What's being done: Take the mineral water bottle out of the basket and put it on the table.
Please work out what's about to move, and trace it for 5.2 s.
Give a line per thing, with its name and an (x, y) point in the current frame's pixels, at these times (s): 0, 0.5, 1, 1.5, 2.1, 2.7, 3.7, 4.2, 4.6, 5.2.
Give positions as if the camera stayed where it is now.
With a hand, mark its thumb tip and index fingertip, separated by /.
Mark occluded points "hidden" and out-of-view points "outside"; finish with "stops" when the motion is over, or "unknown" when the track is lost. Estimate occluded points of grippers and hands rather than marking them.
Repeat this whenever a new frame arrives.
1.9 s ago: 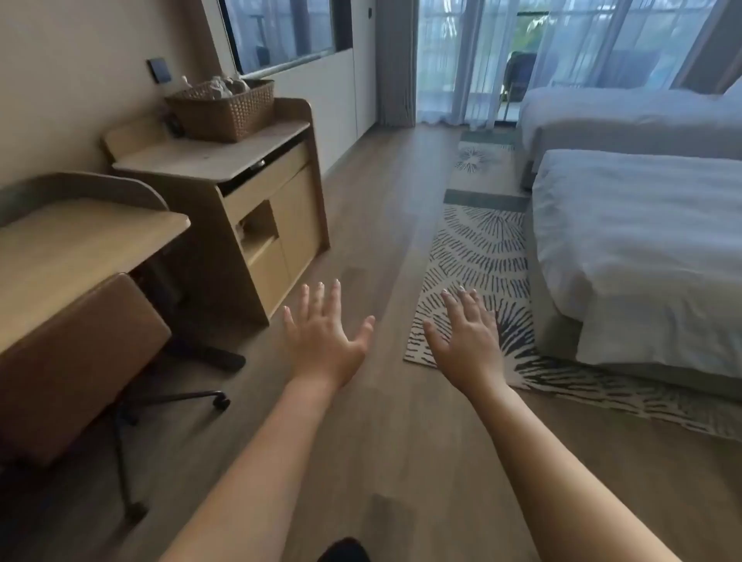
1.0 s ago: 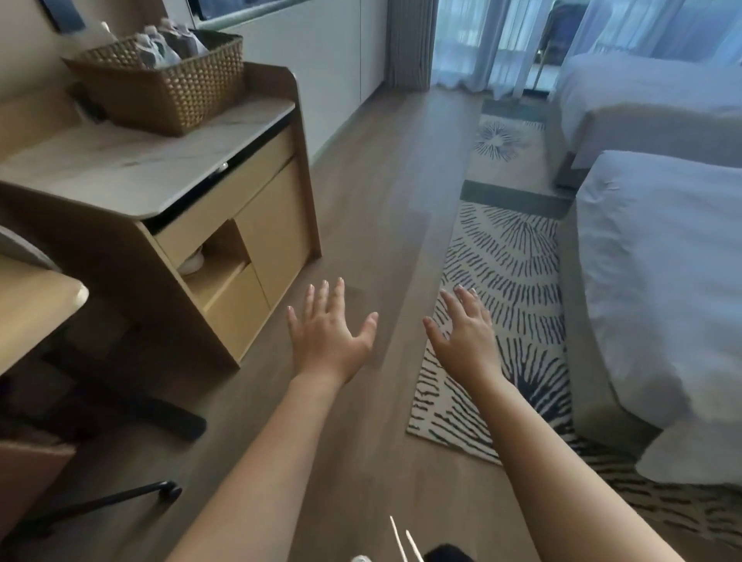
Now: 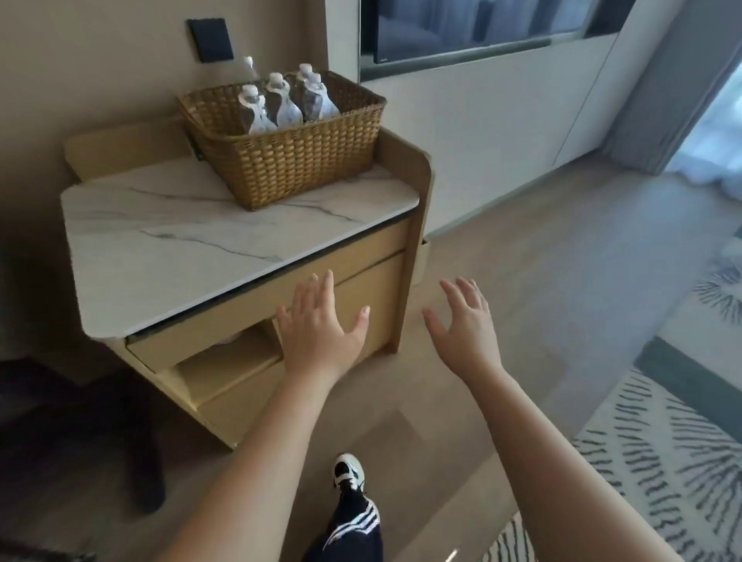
clear water bottle with blue label: (255, 112) (255, 112) (255, 112) (265, 124) (257, 65) (102, 51) (95, 199) stops
clear water bottle with blue label: (318, 100) (318, 100) (318, 100) (320, 113) (314, 72) (166, 30) (136, 168) (143, 167) stops
clear water bottle with blue label: (281, 101) (281, 101) (281, 101) (281, 101) (281, 101) (281, 101) (281, 101) (281, 101) (281, 101) (288, 119)
clear water bottle with blue label: (303, 85) (303, 85) (303, 85) (303, 85) (303, 85) (303, 85) (303, 85) (303, 85) (303, 85) (313, 110)
white paper bottle-neck tag: (260, 118) (260, 118) (260, 118) (269, 128) (263, 68) (112, 56) (102, 195) (99, 204) stops
white paper bottle-neck tag: (326, 105) (326, 105) (326, 105) (328, 121) (323, 80) (185, 39) (145, 173) (151, 166) stops
white paper bottle-neck tag: hidden (312, 70) (312, 70) (312, 70) (312, 70) (312, 70) (312, 70) (312, 70) (312, 70) (321, 106)
left hand: (365, 305)/(326, 267) (294, 132)/(259, 110) (274, 94)/(231, 76) (277, 114)/(237, 105) (264, 54)/(234, 43) (113, 25)/(64, 15) (106, 178)/(55, 184) (105, 128)/(34, 119) (256, 69)/(213, 56) (305, 101)/(268, 93)
right hand: (428, 305)/(444, 278) (342, 142)/(351, 124) (320, 91)/(327, 72) (310, 107)/(319, 88) (302, 67)/(306, 42) (145, 11)/outside (117, 172)/(123, 146) (149, 121)/(143, 92) (262, 77)/(261, 55) (302, 101)/(316, 75)

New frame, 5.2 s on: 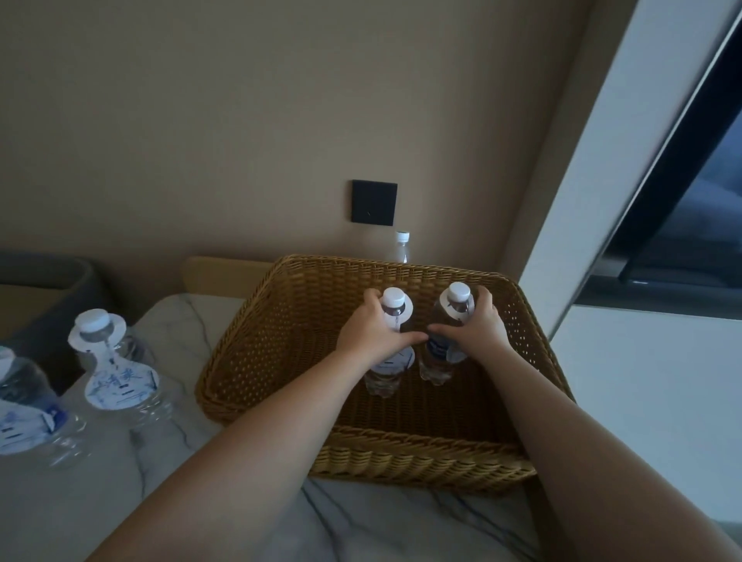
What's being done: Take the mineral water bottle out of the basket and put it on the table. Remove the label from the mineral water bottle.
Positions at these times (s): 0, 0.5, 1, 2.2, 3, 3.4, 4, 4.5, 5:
clear water bottle with blue label: (388, 343) (377, 338) (157, 287) (53, 488) (39, 482) stops
clear water bottle with blue label: (446, 334) (442, 330) (269, 275) (120, 476) (103, 486) (117, 476) (110, 483) (112, 479) (106, 479)
white paper bottle-neck tag: (393, 351) (378, 346) (153, 300) (68, 489) (41, 501) stops
white paper bottle-neck tag: (457, 342) (448, 342) (282, 295) (111, 470) (117, 517) (94, 521) (88, 514) outside outside
left hand: (426, 334)/(381, 296) (402, 322)/(367, 295) (191, 241)/(140, 212) (90, 466)/(46, 432) (107, 492)/(82, 431) (97, 491)/(95, 430) (110, 508)/(98, 441) (130, 525)/(93, 447) (126, 518)/(85, 446)
right hand: (427, 326)/(478, 287) (423, 324)/(453, 298) (247, 253)/(293, 214) (83, 486)/(143, 432) (172, 478)/(161, 480) (172, 465)/(154, 465) (185, 456)/(174, 450) (323, 558)/(324, 553) (307, 542)/(328, 521)

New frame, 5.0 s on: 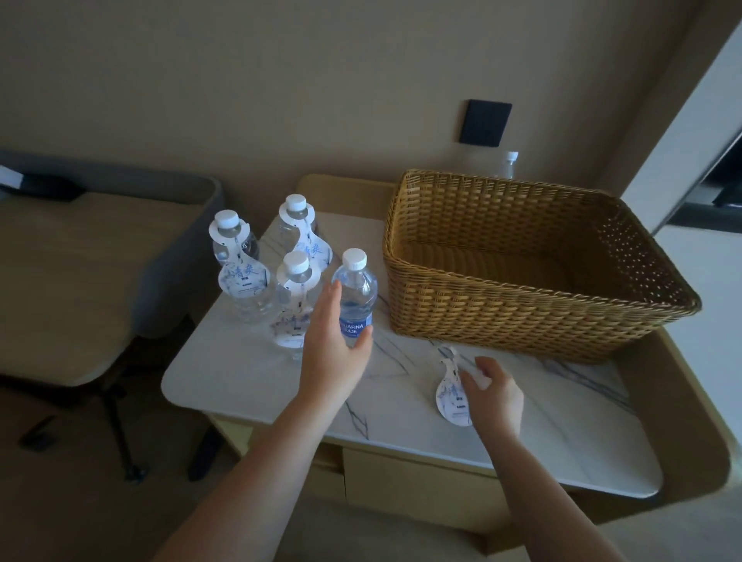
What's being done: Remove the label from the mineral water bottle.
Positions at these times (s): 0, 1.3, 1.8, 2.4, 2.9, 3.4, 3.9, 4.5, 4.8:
clear water bottle with blue label: (298, 304) (301, 331) (297, 332) (303, 331) (312, 320) (312, 318) (335, 308) (354, 303) (351, 301)
clear water bottle with blue label: (354, 299) (333, 294) (333, 294) (333, 294) (333, 294) (333, 294) (370, 314) (394, 313) (394, 313)
white paper bottle-neck tag: (293, 319) (313, 343) (327, 341) (407, 330) (461, 387) (472, 399) stops
left hand: (367, 326)/(336, 278) (303, 322)/(294, 290) (300, 323)/(290, 291) (305, 323)/(292, 291) (318, 309)/(302, 279) (319, 312)/(306, 272) (343, 301)/(332, 264) (358, 298)/(342, 268) (315, 297)/(302, 271)
right hand: (463, 370)/(473, 361) (318, 326)/(321, 304) (336, 342)/(336, 332) (423, 337)/(421, 331) (477, 387)/(486, 382) (364, 350)/(398, 325) (364, 334)/(392, 311) (393, 337)/(434, 314) (345, 332)/(358, 315)

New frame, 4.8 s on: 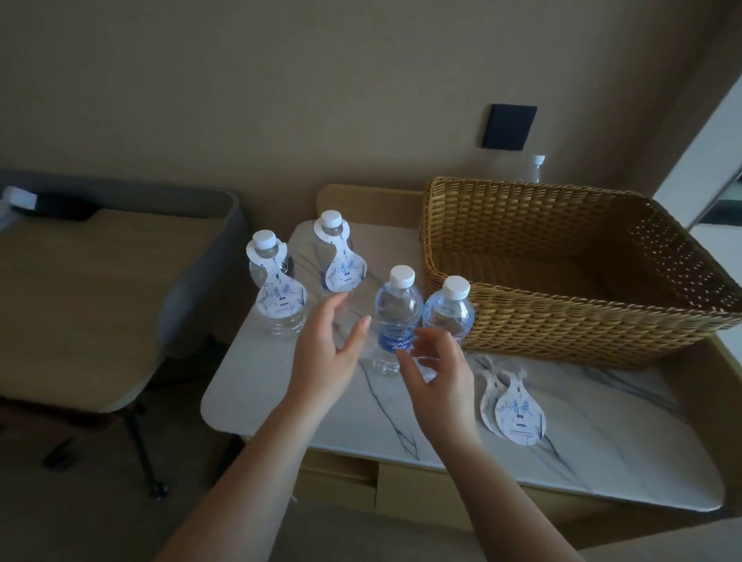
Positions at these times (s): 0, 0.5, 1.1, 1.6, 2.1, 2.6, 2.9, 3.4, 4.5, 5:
clear water bottle with blue label: (276, 284) (276, 284) (273, 283) (275, 290) (336, 320) (346, 325) (344, 325) (317, 336) stops
white paper bottle-neck tag: (279, 291) (279, 291) (289, 295) (292, 280) (428, 322) (509, 398) (510, 400) (522, 418) stops
left hand: (368, 318)/(350, 290) (232, 276)/(225, 262) (270, 274)/(278, 246) (276, 285)/(285, 259) (338, 321)/(338, 282) (356, 325)/(344, 288) (355, 325)/(338, 291) (327, 335)/(311, 301) (333, 257)/(340, 231) (333, 255)/(337, 233)
right hand: (400, 353)/(412, 335) (280, 305)/(301, 279) (291, 285)/(292, 288) (300, 266)/(298, 268) (443, 317)/(433, 312) (517, 397)/(516, 393) (521, 403)/(537, 400) (426, 346)/(432, 337) (347, 253)/(358, 246) (349, 237)/(346, 240)

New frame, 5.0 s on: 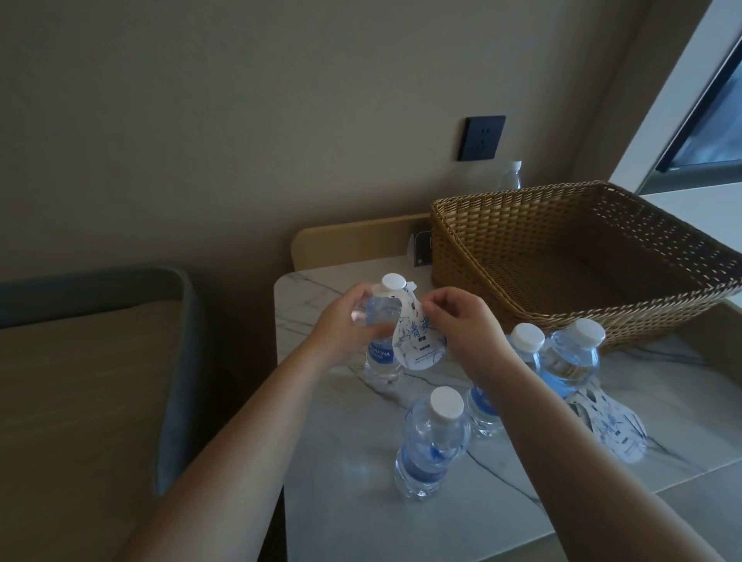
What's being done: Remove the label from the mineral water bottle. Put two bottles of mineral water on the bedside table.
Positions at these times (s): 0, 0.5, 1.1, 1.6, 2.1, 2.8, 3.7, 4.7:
clear water bottle with blue label: (431, 444) (431, 444) (431, 444) (429, 442) (420, 438) (432, 442) (465, 440) (686, 477)
clear water bottle with blue label: (568, 360) (568, 360) (568, 360) (568, 360) (568, 360) (564, 378) (581, 445) outside
white paper bottle-neck tag: (416, 333) (415, 302) (627, 342) (630, 417) (601, 416) (631, 433) stops
left hand: (397, 327)/(387, 297) (399, 329)/(388, 290) (459, 388)/(433, 356) (482, 428)/(429, 396) (463, 424)/(420, 399) (503, 452)/(410, 398) (526, 464)/(455, 410) outside/(713, 466)
right hand: (424, 303)/(418, 308) (431, 276)/(425, 280) (645, 311)/(628, 313) (638, 401)/(638, 403) (615, 394)/(604, 395) (537, 383)/(572, 329) (550, 450)/(603, 393) outside

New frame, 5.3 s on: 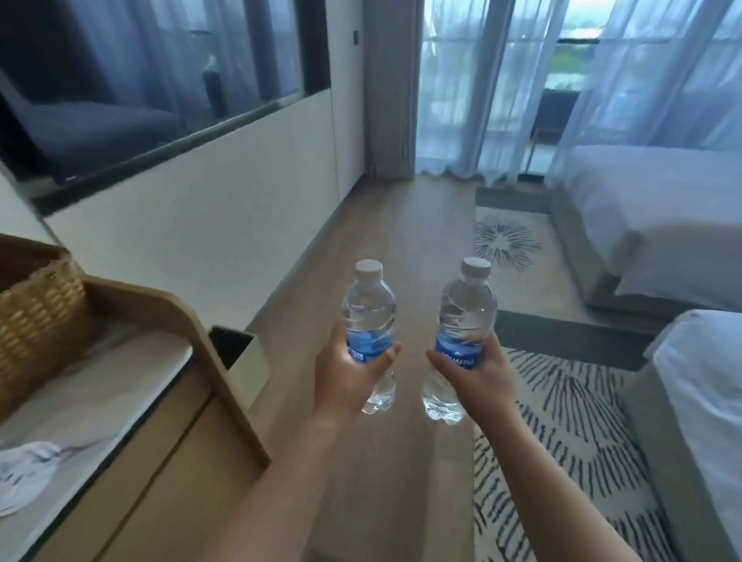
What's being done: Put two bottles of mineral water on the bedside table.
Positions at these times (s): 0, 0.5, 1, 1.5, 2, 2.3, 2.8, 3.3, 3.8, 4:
clear water bottle with blue label: (370, 337) (537, 273) (579, 197) (650, 176) outside outside outside outside outside outside
clear water bottle with blue label: (461, 341) (614, 293) (631, 208) (689, 189) outside outside outside outside outside outside
left hand: (401, 346)/(372, 319) (561, 285)/(536, 272) (593, 203)/(579, 194) (662, 181)/(653, 172) outside outside outside outside outside outside
right hand: (427, 356)/(454, 332) (578, 295)/(607, 288) (605, 209)/(630, 208) (667, 188)/(691, 189) outside outside outside outside outside outside

